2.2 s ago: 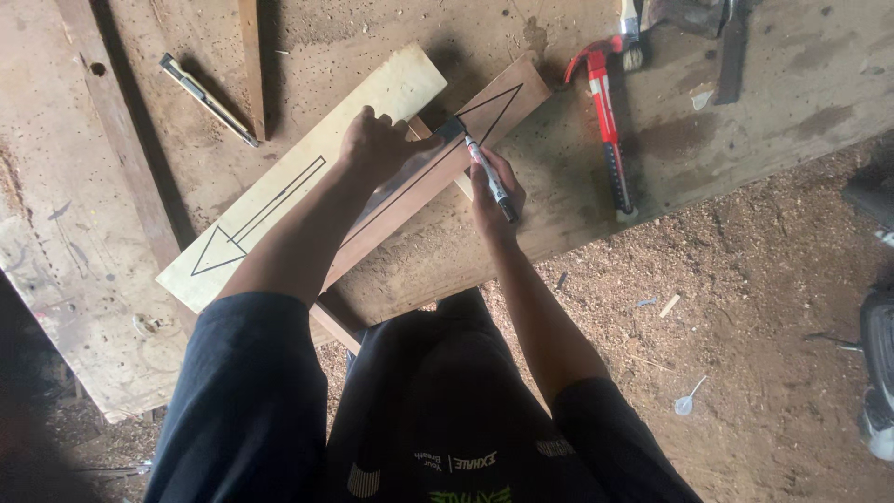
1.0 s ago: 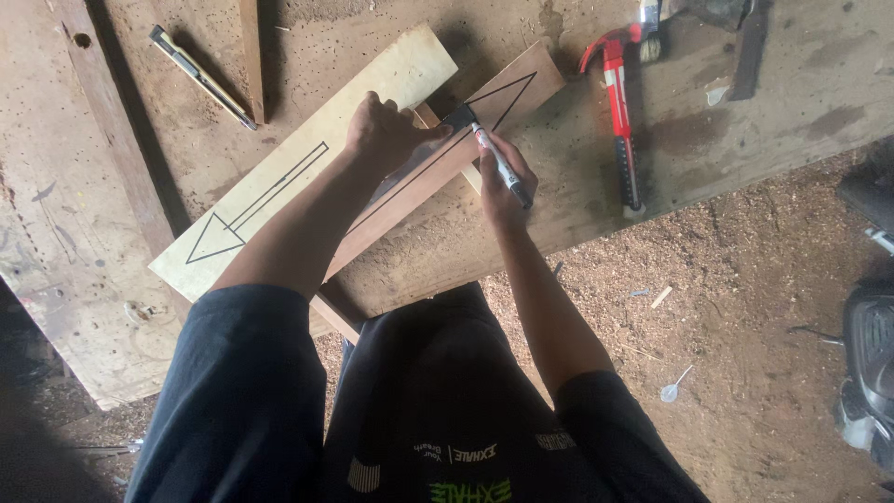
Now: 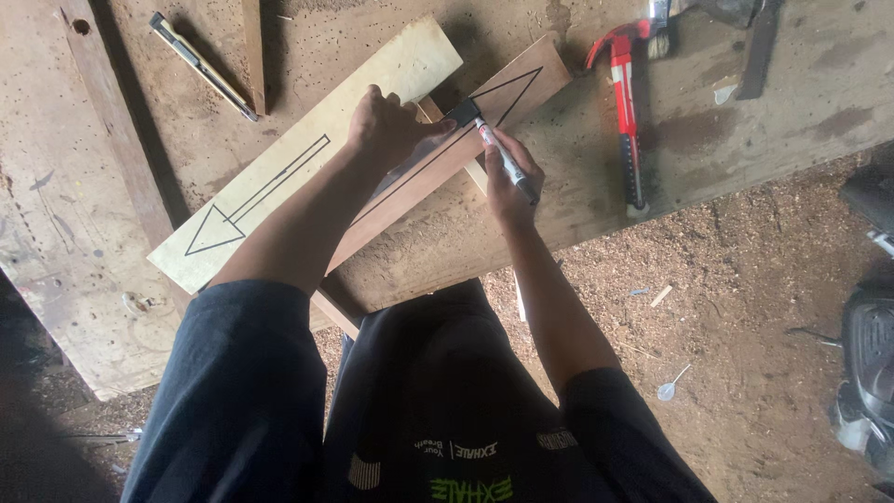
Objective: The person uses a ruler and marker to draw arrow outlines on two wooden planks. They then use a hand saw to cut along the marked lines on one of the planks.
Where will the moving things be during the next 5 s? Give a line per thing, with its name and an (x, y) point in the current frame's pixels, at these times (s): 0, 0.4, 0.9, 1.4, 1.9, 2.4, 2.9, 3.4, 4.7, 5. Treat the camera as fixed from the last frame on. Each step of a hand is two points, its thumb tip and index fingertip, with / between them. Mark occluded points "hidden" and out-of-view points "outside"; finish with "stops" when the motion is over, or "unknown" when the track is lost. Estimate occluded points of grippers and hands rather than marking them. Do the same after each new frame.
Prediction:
white marker pen: (506, 161) (495, 171) (468, 183) (429, 221) (401, 247) (400, 246) (389, 257) (397, 242) (383, 234) (350, 252)
metal ruler: (422, 152) (421, 152) (421, 152) (419, 156) (419, 156) (422, 154) (422, 156) (410, 162) (389, 159) (389, 159)
left hand: (422, 140)/(452, 128) (421, 145)/(452, 129) (416, 148)/(451, 130) (419, 148)/(451, 131) (421, 147)/(452, 132) (425, 143)/(455, 129) (424, 143)/(457, 129) (390, 161)/(420, 133) (307, 216)/(300, 215) (304, 215)/(304, 216)
right hand: (492, 146)/(493, 132) (479, 159)/(482, 142) (457, 175)/(455, 159) (414, 207)/(414, 193) (387, 235)/(388, 221) (381, 231)/(381, 217) (370, 244)/(371, 232) (378, 231)/(380, 217) (360, 225)/(364, 212) (325, 248)/(331, 235)

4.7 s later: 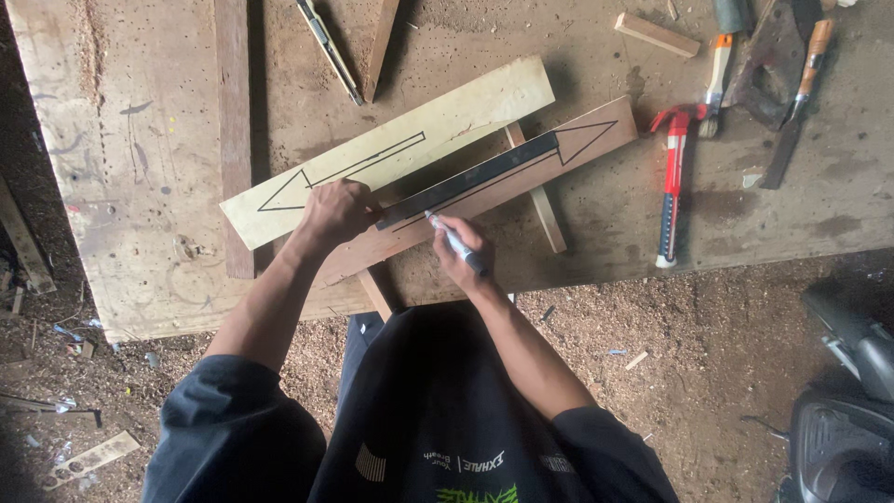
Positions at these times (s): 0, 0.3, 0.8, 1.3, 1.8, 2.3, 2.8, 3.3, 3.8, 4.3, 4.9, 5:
white marker pen: (455, 243) (427, 253) (422, 260) (464, 254) (527, 278) (560, 280) (533, 266) (518, 262) (458, 297) (447, 291) (487, 253) (483, 257)
metal ruler: (468, 179) (468, 179) (468, 182) (470, 182) (467, 186) (412, 227) (398, 215) (422, 224) (416, 264) (415, 251) (416, 258) (416, 258)
left hand: (382, 214)/(374, 212) (379, 213)/(377, 214) (374, 212)/(380, 214) (382, 214)/(372, 211) (387, 207)/(386, 198) (320, 201)/(326, 208) (366, 128)/(361, 130) (402, 236)/(393, 195) (427, 321)/(411, 320) (432, 314)/(424, 315) (414, 296)/(387, 250) (415, 293)/(395, 237)
right hand: (438, 231)/(441, 220) (408, 245)/(411, 234) (406, 248)/(408, 239) (447, 242)/(447, 233) (509, 265)/(510, 252) (540, 275)/(533, 254) (513, 258)/(511, 242) (498, 252)/(499, 236) (443, 297)/(438, 282) (440, 302)/(427, 285) (468, 259)/(465, 240) (465, 260)/(462, 240)

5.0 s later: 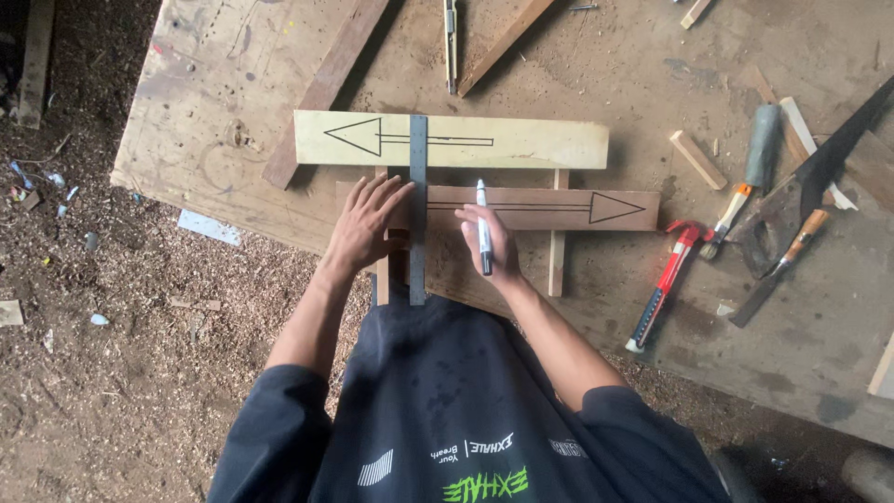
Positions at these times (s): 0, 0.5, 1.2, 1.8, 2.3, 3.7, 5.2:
white marker pen: (483, 226) (488, 223) (483, 217) (481, 216) (483, 216) (501, 244) (487, 263)
metal ruler: (418, 210) (420, 204) (425, 204) (427, 203) (426, 203) (379, 177) (371, 172)
left hand: (404, 243)/(406, 182) (409, 242)/(418, 176) (420, 237)/(424, 179) (419, 235)/(425, 179) (420, 235)/(425, 178) (343, 246)/(341, 246) (347, 241)/(342, 247)
right hand: (466, 224)/(468, 205) (478, 214)/(471, 196) (460, 207)/(460, 203) (460, 208)/(458, 203) (459, 208)/(458, 206) (476, 231)/(477, 221) (465, 250)/(466, 241)

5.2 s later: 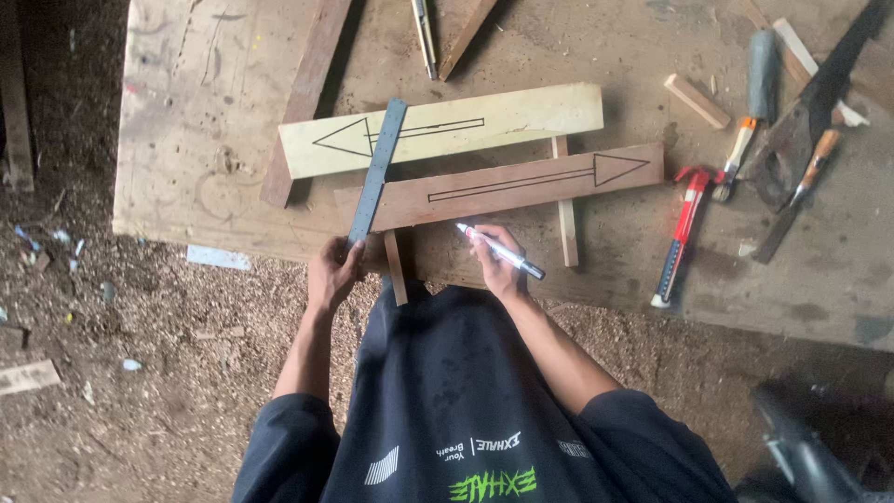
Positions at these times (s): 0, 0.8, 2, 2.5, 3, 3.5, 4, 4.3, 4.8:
white marker pen: (500, 250) (581, 315) (540, 304) (556, 307) (552, 293) (540, 288) (544, 286) (545, 287) (551, 286)
metal ruler: (377, 172) (489, 290) (521, 295) (536, 297) (531, 283) (522, 280) (526, 279) (532, 282) (537, 282)
wooden sign with two arrow planks: (469, 162) (469, 162) (526, 186) (537, 189) (551, 193) stops
left hand: (360, 241)/(355, 248) (431, 321)/(431, 303) (433, 312)/(430, 300) (444, 314)/(436, 302) (437, 317)/(429, 307) (448, 307)/(446, 301) (457, 310)/(445, 303) (459, 310)/(446, 295) (463, 307)/(462, 300)
right hand: (477, 238)/(477, 230) (570, 286)/(570, 284) (528, 293)/(525, 294) (542, 299)/(541, 296) (541, 282)/(536, 283) (530, 278)/(524, 279) (534, 276)/(529, 279) stops

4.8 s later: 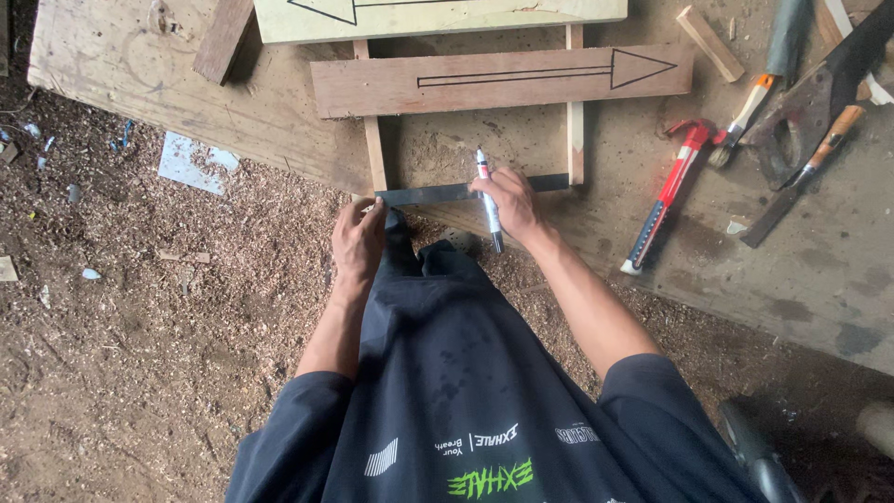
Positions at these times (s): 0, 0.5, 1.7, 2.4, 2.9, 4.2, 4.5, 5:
white marker pen: (490, 200) (492, 198) (420, 215) (409, 215) (410, 218) (442, 174) (440, 174) (448, 166)
metal ruler: (472, 190) (473, 188) (475, 195) (476, 196) (480, 198) stops
left hand: (384, 207)/(383, 199) (386, 207)/(383, 202) (390, 216)/(389, 203) (397, 209)/(390, 204) (396, 204)/(389, 210) (401, 206)/(388, 215) stops
right hand: (479, 186)/(474, 190) (476, 185)/(473, 188) (417, 205)/(407, 186) (418, 211)/(405, 195) (415, 207)/(405, 192) (408, 191)/(415, 182) (407, 191)/(415, 184) (414, 186)/(422, 182)

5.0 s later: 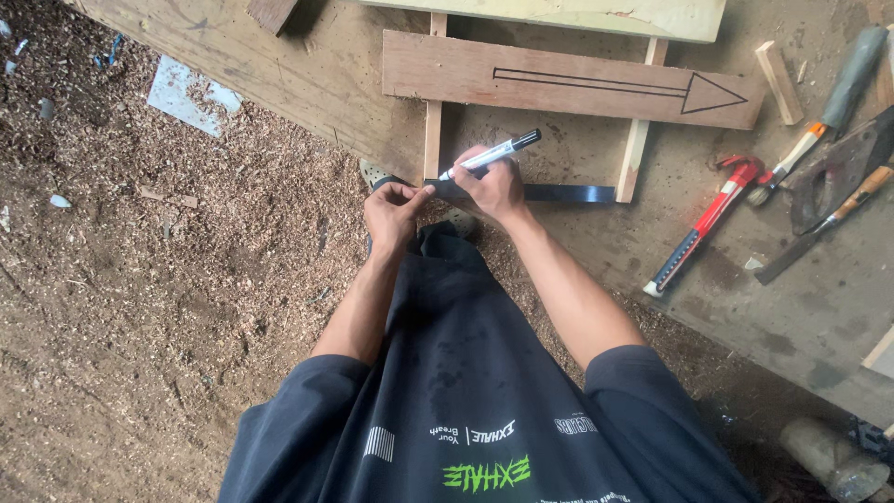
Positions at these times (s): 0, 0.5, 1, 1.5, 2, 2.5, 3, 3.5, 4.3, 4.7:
white marker pen: (490, 154) (490, 197) (485, 202) (489, 200) (490, 198) (488, 198) stops
right hand: (453, 171)/(459, 166) (467, 204)/(472, 179) (475, 199)/(475, 186) (478, 193)/(479, 189) (480, 192)/(481, 189) (478, 189)/(478, 186) (475, 190)/(475, 179) (473, 187)/(473, 183) (471, 185)/(471, 180) (469, 187)/(470, 175)

